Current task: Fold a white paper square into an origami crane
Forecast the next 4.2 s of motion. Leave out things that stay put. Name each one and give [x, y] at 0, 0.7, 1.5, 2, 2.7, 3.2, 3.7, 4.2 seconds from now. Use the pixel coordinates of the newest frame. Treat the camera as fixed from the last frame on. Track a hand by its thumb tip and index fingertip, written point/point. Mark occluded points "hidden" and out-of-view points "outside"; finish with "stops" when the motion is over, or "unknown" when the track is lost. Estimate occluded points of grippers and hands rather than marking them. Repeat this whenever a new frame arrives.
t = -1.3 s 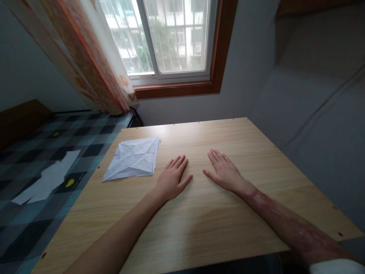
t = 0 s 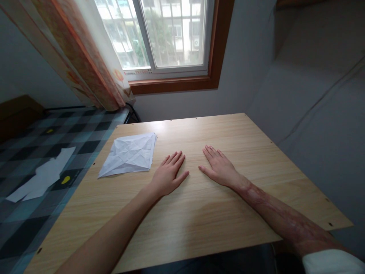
creased white paper square: [129, 154] [129, 153] [155, 146] [179, 153] [185, 154] [187, 152] [187, 148] [192, 152]
left hand: [188, 173]/[186, 156] [148, 158]/[137, 150] [150, 153]/[150, 146] [180, 169]/[185, 161] [178, 170]/[183, 164] [170, 160]/[174, 159] [168, 152]/[168, 151] [175, 162]/[173, 148]
right hand: [201, 166]/[203, 150] [201, 167]/[203, 151] [201, 166]/[203, 150] [204, 164]/[197, 161] [205, 166]/[199, 165] [209, 154]/[206, 154] [210, 152]/[211, 149] [209, 159]/[208, 149]

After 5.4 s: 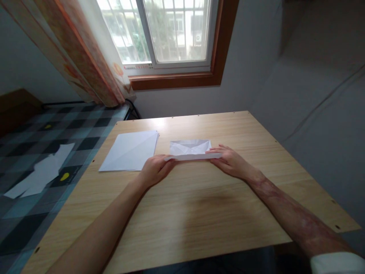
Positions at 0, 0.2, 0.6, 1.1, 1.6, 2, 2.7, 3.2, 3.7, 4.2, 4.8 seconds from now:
creased white paper square: [192, 151] [193, 154] [195, 154] [194, 156] [194, 157] [194, 157] [195, 141] [197, 156] [198, 159] [197, 158] [195, 153]
left hand: [173, 162]/[176, 163] [174, 158]/[172, 164] [177, 160]/[171, 142] [180, 165]/[189, 158] [184, 172]/[186, 155] [182, 169]/[182, 162] [178, 153]/[177, 150] [189, 158]/[190, 154] [193, 183]/[197, 161] [188, 179]/[192, 175] [187, 167]/[193, 164]
right hand: [213, 161]/[207, 160] [213, 156]/[216, 163] [213, 158]/[215, 150] [209, 164]/[198, 152] [203, 171]/[200, 152] [204, 169]/[204, 150] [203, 145]/[200, 147] [201, 157]/[201, 140] [203, 169]/[197, 155] [206, 187]/[195, 158] [205, 165]/[195, 164]

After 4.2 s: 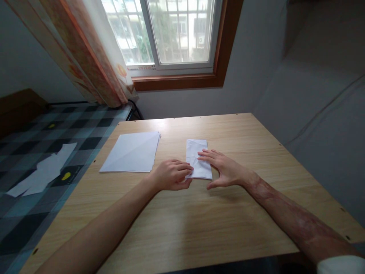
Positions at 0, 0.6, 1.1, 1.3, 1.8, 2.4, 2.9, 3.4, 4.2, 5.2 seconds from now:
creased white paper square: [198, 160] [197, 155] [195, 154] [197, 156] [197, 156] [197, 156] [198, 155] [197, 156] [197, 158] [192, 148]
left hand: [190, 181]/[194, 177] [189, 170]/[194, 166] [187, 161]/[185, 156] [187, 162]/[186, 149] [192, 167]/[196, 155] [192, 171]/[196, 155] [189, 164]/[195, 155] [191, 165]/[193, 151] [190, 165]/[186, 144] [184, 155]/[182, 155]
right hand: [208, 190]/[197, 160] [207, 167]/[197, 166] [207, 160]/[206, 147] [207, 161]/[206, 142] [205, 165]/[196, 156] [201, 168]/[200, 150] [206, 162]/[202, 149] [199, 172]/[199, 153] [207, 159]/[204, 149] [210, 152]/[208, 153]

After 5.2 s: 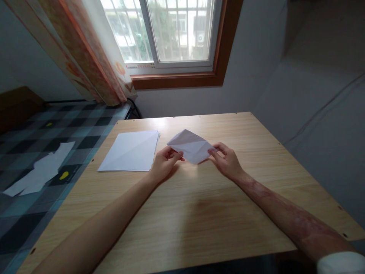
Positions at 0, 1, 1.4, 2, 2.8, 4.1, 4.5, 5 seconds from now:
creased white paper square: [191, 147] [199, 156] [200, 154] [199, 155] [198, 156] [201, 155] stops
left hand: [183, 153]/[181, 154] [181, 158]/[180, 147] [189, 164]/[196, 159] [188, 161]/[188, 151] [183, 158]/[187, 144] [190, 165]/[195, 154] [189, 164]/[194, 153] [188, 164]/[196, 162]
right hand: [209, 151]/[208, 152] [212, 151]/[213, 143] [211, 152]/[215, 138] [211, 155]/[208, 146] [210, 158]/[205, 147] [202, 170]/[193, 156] [201, 171]/[195, 153] [209, 157]/[207, 145]

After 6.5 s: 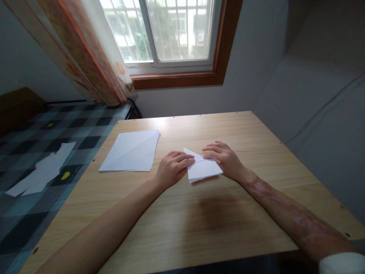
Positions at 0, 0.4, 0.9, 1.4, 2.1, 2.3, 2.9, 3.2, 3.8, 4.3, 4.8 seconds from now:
creased white paper square: [202, 166] [207, 166] [200, 161] [200, 154] [197, 155] [197, 156] [197, 157] [196, 157] [195, 159] [195, 161] [198, 161]
left hand: [189, 165]/[196, 162] [195, 176]/[201, 170] [187, 165]/[192, 161] [184, 163]/[189, 160] [185, 156]/[182, 156] [184, 157]/[183, 145] [192, 164]/[196, 164] [187, 160]/[187, 150] [187, 159]/[184, 147] [187, 159]/[183, 145] [194, 172]/[198, 163]
right hand: [210, 158]/[203, 160] [212, 155]/[207, 158] [213, 158]/[207, 158] [213, 156]/[208, 155] [210, 154]/[208, 150] [210, 156]/[203, 151] [209, 160]/[198, 152] [205, 168]/[197, 152] [209, 159]/[198, 157] [208, 161]/[201, 159] [206, 164]/[197, 157]

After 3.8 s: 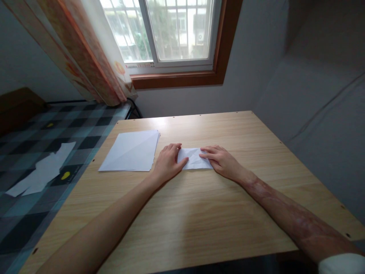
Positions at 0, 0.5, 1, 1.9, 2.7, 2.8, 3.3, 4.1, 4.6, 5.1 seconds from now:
creased white paper square: [194, 158] [195, 161] [198, 161] [198, 159] [198, 160] [197, 160] [203, 163] [199, 158] stops
left hand: [187, 159]/[184, 147] [187, 159]/[183, 145] [194, 171]/[198, 163] [194, 168]/[197, 162] [193, 165]/[192, 159] [192, 163]/[190, 154] [194, 167]/[192, 161] [186, 162]/[191, 161] [193, 167]/[200, 162] [195, 169]/[195, 151]
right hand: [209, 159]/[198, 157] [208, 160]/[201, 159] [205, 164]/[197, 157] [202, 167]/[196, 153] [205, 162]/[200, 162] [207, 161]/[202, 160] [210, 156]/[207, 155] [213, 158]/[201, 153] [204, 163]/[199, 151] [200, 172]/[195, 155]

